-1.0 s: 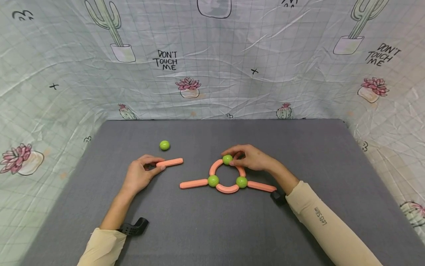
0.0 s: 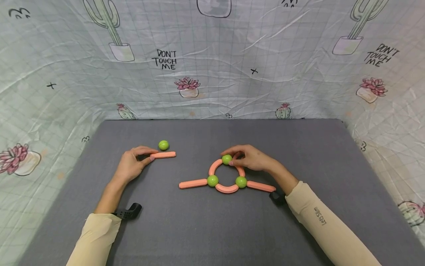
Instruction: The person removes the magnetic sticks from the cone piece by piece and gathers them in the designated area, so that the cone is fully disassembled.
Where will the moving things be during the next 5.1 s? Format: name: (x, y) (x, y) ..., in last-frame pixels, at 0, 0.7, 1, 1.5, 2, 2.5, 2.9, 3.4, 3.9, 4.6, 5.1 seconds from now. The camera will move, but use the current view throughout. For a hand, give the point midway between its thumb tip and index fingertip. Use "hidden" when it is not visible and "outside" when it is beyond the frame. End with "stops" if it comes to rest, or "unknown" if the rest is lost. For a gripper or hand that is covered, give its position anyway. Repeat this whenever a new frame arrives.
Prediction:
left hand: (154, 155) (151, 153) (150, 152) (154, 151) (178, 166) (194, 179) (197, 184) stops
right hand: (225, 160) (224, 160) (225, 159) (230, 154) (222, 162) (217, 173) (212, 179) (210, 182) (208, 186) stops

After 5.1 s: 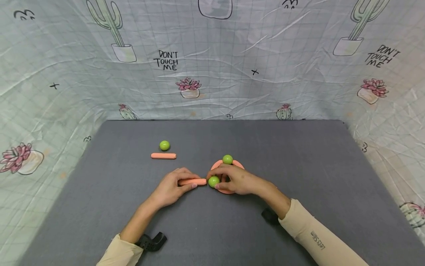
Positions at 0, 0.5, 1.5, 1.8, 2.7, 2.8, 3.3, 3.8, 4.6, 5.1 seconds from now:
straight pink magnetic stick: (193, 182) (190, 180) (175, 172) (170, 171) (165, 168) stops
left hand: (197, 183) (195, 181) (177, 173) (171, 171) (165, 169) (165, 169) (162, 167) (162, 166) (171, 164) (195, 173)
right hand: (209, 186) (210, 184) (210, 185) (210, 185) (211, 185) (211, 185) (210, 185) (210, 185) (217, 177) (229, 173)

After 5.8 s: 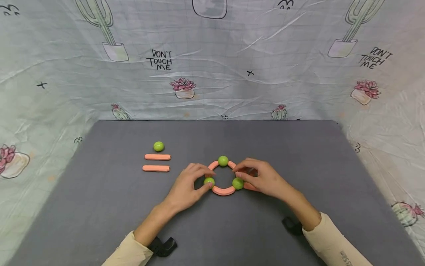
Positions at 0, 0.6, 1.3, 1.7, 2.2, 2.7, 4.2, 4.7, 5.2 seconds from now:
straight pink magnetic stick: (251, 187) (251, 187) (258, 188) (257, 188) (258, 189) (259, 190) (275, 167) (277, 160) (281, 153)
left hand: (213, 181) (227, 183) (234, 184) (237, 185) stops
right hand: (234, 175) (243, 181) (248, 187) (249, 190) (250, 189) (251, 190) (272, 168) (275, 160) (279, 152)

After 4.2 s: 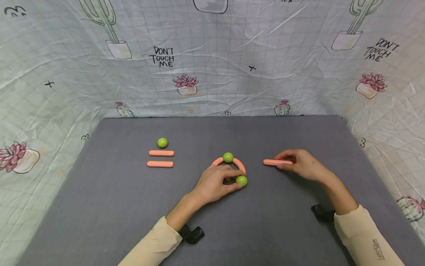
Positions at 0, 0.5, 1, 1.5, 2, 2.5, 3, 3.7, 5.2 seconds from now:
straight pink magnetic stick: (278, 163) (280, 155) (284, 148) (285, 144) stops
curved pink magnetic stick: (217, 162) (217, 162) (217, 162) (217, 162) (217, 162) (217, 162) (217, 162) (217, 162) (226, 154)
green magnetic ball: (242, 180) (241, 181) (242, 180) (241, 181) (241, 180) (242, 180) (242, 180) (241, 181) (230, 182)
green magnetic ball: (228, 157) (228, 157) (228, 157) (228, 157) (228, 157) (228, 157) (228, 157) (228, 157) (239, 158)
left hand: (242, 182) (242, 183) (242, 183) (242, 182) (242, 182) (242, 182) (242, 181) (239, 184) (231, 185)
right hand: (275, 163) (278, 155) (282, 148) (284, 144) (286, 142) (287, 141) (292, 136) (276, 144) (243, 173)

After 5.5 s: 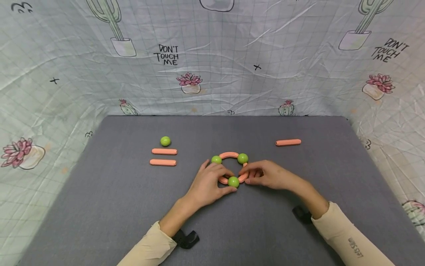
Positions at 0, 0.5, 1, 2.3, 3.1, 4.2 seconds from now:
curved pink magnetic stick: (245, 173) (246, 175) (247, 176) (256, 172) (256, 172) (253, 176)
curved pink magnetic stick: (229, 154) (229, 154) (227, 156) (228, 162) (226, 163) (226, 167)
curved pink magnetic stick: (222, 180) (222, 181) (219, 182) (205, 181) (201, 179) hidden
green magnetic ball: (233, 182) (234, 183) (229, 185) (208, 197) (196, 195) (193, 200)
green magnetic ball: (242, 158) (242, 158) (241, 161) (242, 165) (241, 166) (238, 170)
green magnetic ball: (216, 160) (216, 160) (214, 162) (215, 170) (215, 173) (212, 176)
left hand: (234, 185) (234, 186) (229, 187) (211, 199) (197, 197) (222, 172)
right hand: (243, 179) (240, 183) (243, 184) (252, 181) (255, 174) (249, 174)

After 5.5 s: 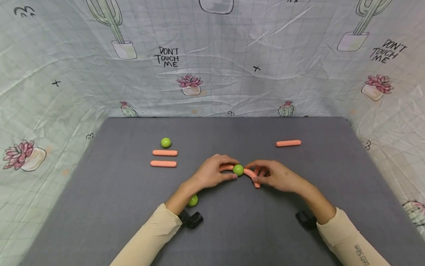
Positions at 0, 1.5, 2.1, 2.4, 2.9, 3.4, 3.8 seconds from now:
curved pink magnetic stick: (253, 176) (259, 176) (268, 172) (273, 170) (283, 167) (295, 165) (299, 165)
right hand: (248, 176) (253, 173) (261, 169) (267, 167) (278, 163) (291, 159) (294, 161)

